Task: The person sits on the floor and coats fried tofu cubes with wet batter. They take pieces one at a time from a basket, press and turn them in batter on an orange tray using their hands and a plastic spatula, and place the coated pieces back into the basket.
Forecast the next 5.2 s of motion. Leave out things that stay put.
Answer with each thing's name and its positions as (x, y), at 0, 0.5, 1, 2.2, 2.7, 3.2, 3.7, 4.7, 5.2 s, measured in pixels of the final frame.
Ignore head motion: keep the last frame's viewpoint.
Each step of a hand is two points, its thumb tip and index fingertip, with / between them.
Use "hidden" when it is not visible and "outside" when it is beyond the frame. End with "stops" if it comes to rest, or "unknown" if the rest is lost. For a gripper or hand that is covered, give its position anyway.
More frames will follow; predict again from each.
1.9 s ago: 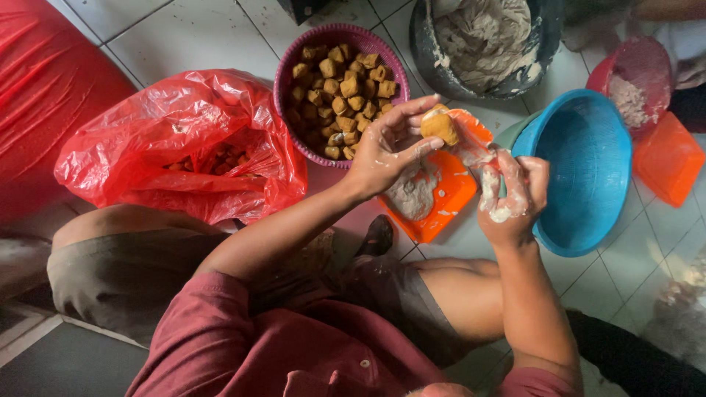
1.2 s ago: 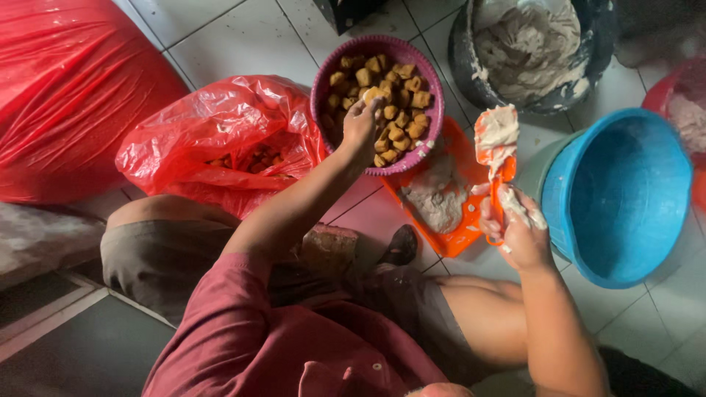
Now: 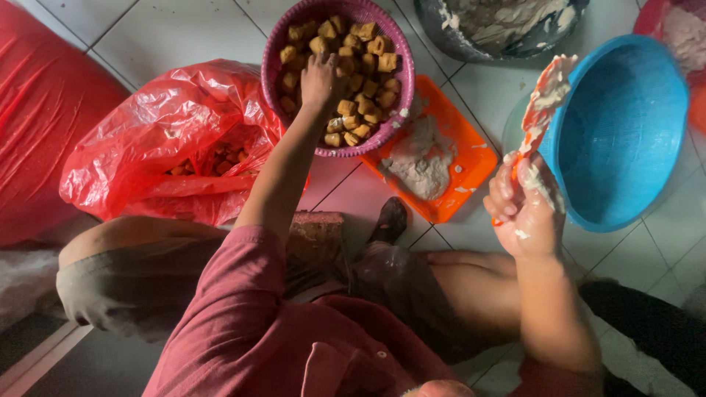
orange plastic spatula: (538, 119) (514, 115) (522, 120) (483, 147) (475, 135) (478, 123) (534, 153) (578, 228) (569, 191)
fried tofu cube: hidden (460, 191) (497, 191) (476, 167) (349, 103) outside outside outside outside
left hand: (345, 72)/(337, 51) (423, 183)/(431, 173) (445, 181)/(446, 161) (441, 143)/(443, 107) (351, 63)/(361, 73) outside (291, 40)/outside (377, 52)/(382, 30) outside
right hand: (528, 164)/(513, 166) (463, 169)/(471, 158) (469, 177)/(476, 167) (504, 173)/(514, 157) (496, 169)/(500, 157) (490, 170)/(484, 156) (523, 197)/(513, 190) (563, 256)/(531, 249) (552, 227)/(531, 215)

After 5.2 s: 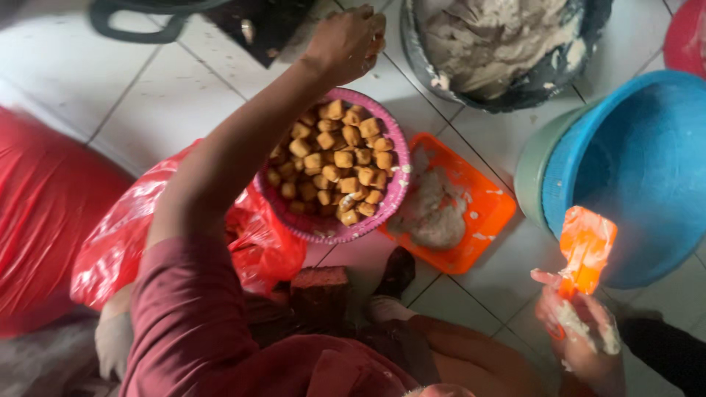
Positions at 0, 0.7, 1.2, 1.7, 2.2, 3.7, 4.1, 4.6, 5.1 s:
orange plastic spatula: (584, 254) (496, 199) (447, 232) (445, 210) (493, 160) (469, 222) (486, 222) (517, 206) (526, 227)
fried tofu cube: hidden hidden hidden hidden (388, 193) (434, 214) (437, 224) (429, 148) hidden
left hand: (375, 43)/(372, 32) (318, 166)/(313, 134) (292, 187)/(292, 172) (284, 179)/(286, 166) (388, 194)/(388, 183) (410, 228)/(420, 204) (430, 248)/(419, 196) (416, 153)/(427, 145) outside
right hand: (565, 295)/(542, 277) (502, 227)/(510, 221) (441, 237)/(435, 241) (439, 225)/(433, 223) (471, 183)/(467, 191) (490, 257)/(488, 230) (506, 254)/(514, 232) (528, 241)/(507, 246) (537, 259)/(515, 264)

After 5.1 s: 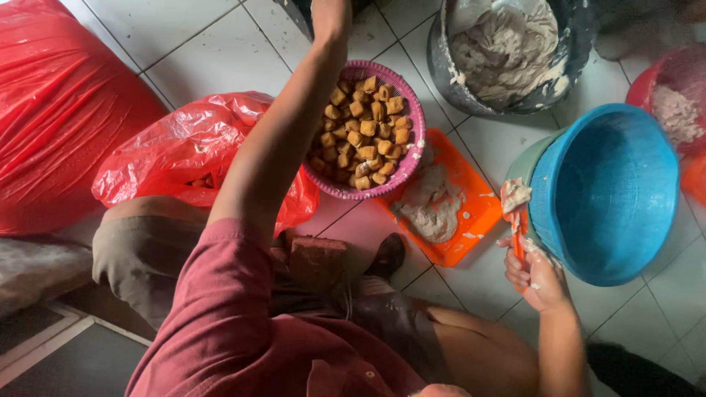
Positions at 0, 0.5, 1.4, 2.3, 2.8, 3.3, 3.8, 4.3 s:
orange plastic spatula: (516, 212) (519, 199) (555, 188) (510, 150) (499, 160) (471, 173) (482, 172) (484, 161)
fried tofu cube: hidden hidden hidden hidden (444, 202) (467, 155) (448, 162) (369, 95)
left hand: outside (344, 156)/(347, 137) (350, 171)/(353, 157) (376, 135)/(375, 117) (437, 192)/(441, 198) (447, 165)/(454, 159) (453, 182)/(460, 147) (386, 94)/(375, 83)
right hand: (524, 239)/(504, 245) (527, 227)/(503, 231) (550, 213)/(530, 210) (485, 187)/(483, 182) (456, 196)/(460, 192) (468, 202)/(458, 195) (489, 198)/(494, 181) (486, 194)/(488, 182)

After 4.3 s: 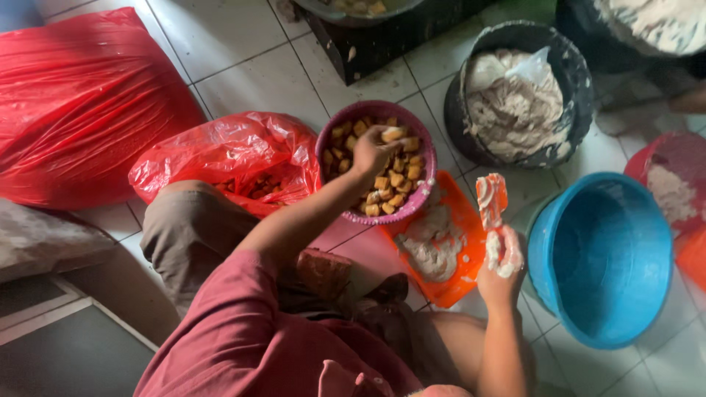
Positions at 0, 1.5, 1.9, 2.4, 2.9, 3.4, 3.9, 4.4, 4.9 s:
orange plastic spatula: (492, 207) (454, 258) (429, 227) (429, 206) (471, 193) (500, 189) (478, 208) (487, 223) (467, 214)
fried tofu cube: hidden hidden hidden hidden (396, 178) (456, 208) (467, 181) (461, 199) (446, 187)
left hand: (408, 136)/(399, 125) (338, 189)/(344, 179) (336, 195)/(343, 190) (335, 196)/(337, 191) (399, 184)/(397, 173) (448, 202)/(450, 201) (456, 199)/(459, 182) (463, 209)/(467, 188) (436, 190)/(445, 172)
right hand: (492, 238)/(494, 227) (448, 257)/(446, 254) (422, 224)/(417, 222) (425, 214)/(420, 212) (447, 207)/(440, 211) (468, 227)/(471, 227) (478, 237)/(475, 221) (498, 249)/(507, 232) (469, 245)/(472, 233)

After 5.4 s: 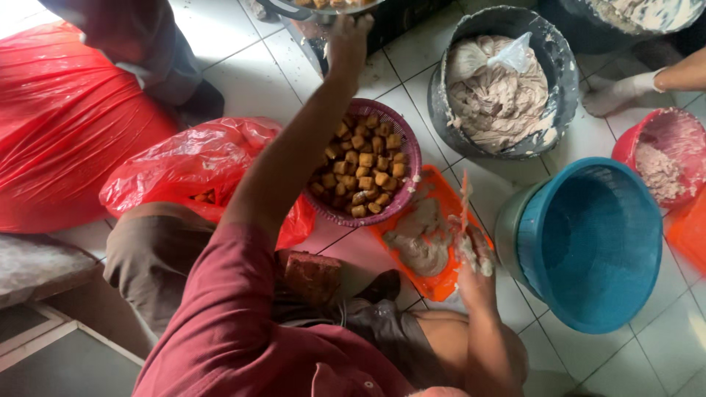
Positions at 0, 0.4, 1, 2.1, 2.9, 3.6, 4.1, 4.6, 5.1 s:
orange plastic spatula: (464, 204) (507, 208) (456, 236) (423, 276) (438, 227) (427, 235) (440, 228) (433, 235) (467, 229)
left hand: (372, 26)/(364, 21) (356, 184)/(353, 146) (335, 180)/(338, 169) (342, 175)/(344, 166) (357, 207)/(358, 200) (372, 195)/(365, 191) (377, 179)/(379, 170) (372, 189)/(374, 187) (421, 229)/(427, 218)
right hand: (462, 237)/(455, 222) (498, 234)/(475, 228) (448, 233)/(442, 233) (415, 267)/(408, 271) (439, 230)/(422, 229) (428, 233)/(415, 229) (433, 225)/(421, 220) (422, 224)/(412, 233) (432, 234)/(434, 239)

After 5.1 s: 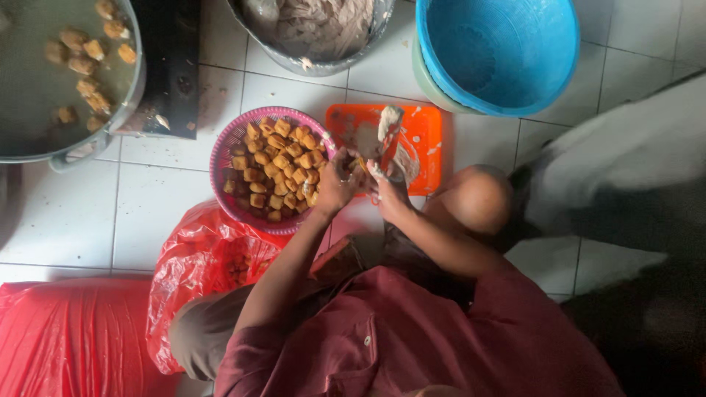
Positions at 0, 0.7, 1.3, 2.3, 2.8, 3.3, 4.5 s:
orange plastic spatula: (387, 132) (370, 133) (372, 142) (419, 106) (416, 106) (403, 178) (361, 95)
fried tofu cube: (356, 164) (329, 146) (344, 147) (271, 139) hidden hidden hidden
left hand: (358, 169)/(354, 156) (324, 147)/(329, 148) (349, 173)/(335, 140) (276, 139)/(275, 133) (182, 137)/(160, 124) (270, 202)/(262, 192) (259, 181)/(253, 175)
right hand: (368, 163)/(375, 164) (391, 158)/(379, 176) (393, 160)/(382, 143) (429, 141)/(413, 134) (427, 131)/(407, 131) (390, 179)/(391, 180) (361, 119)/(352, 125)

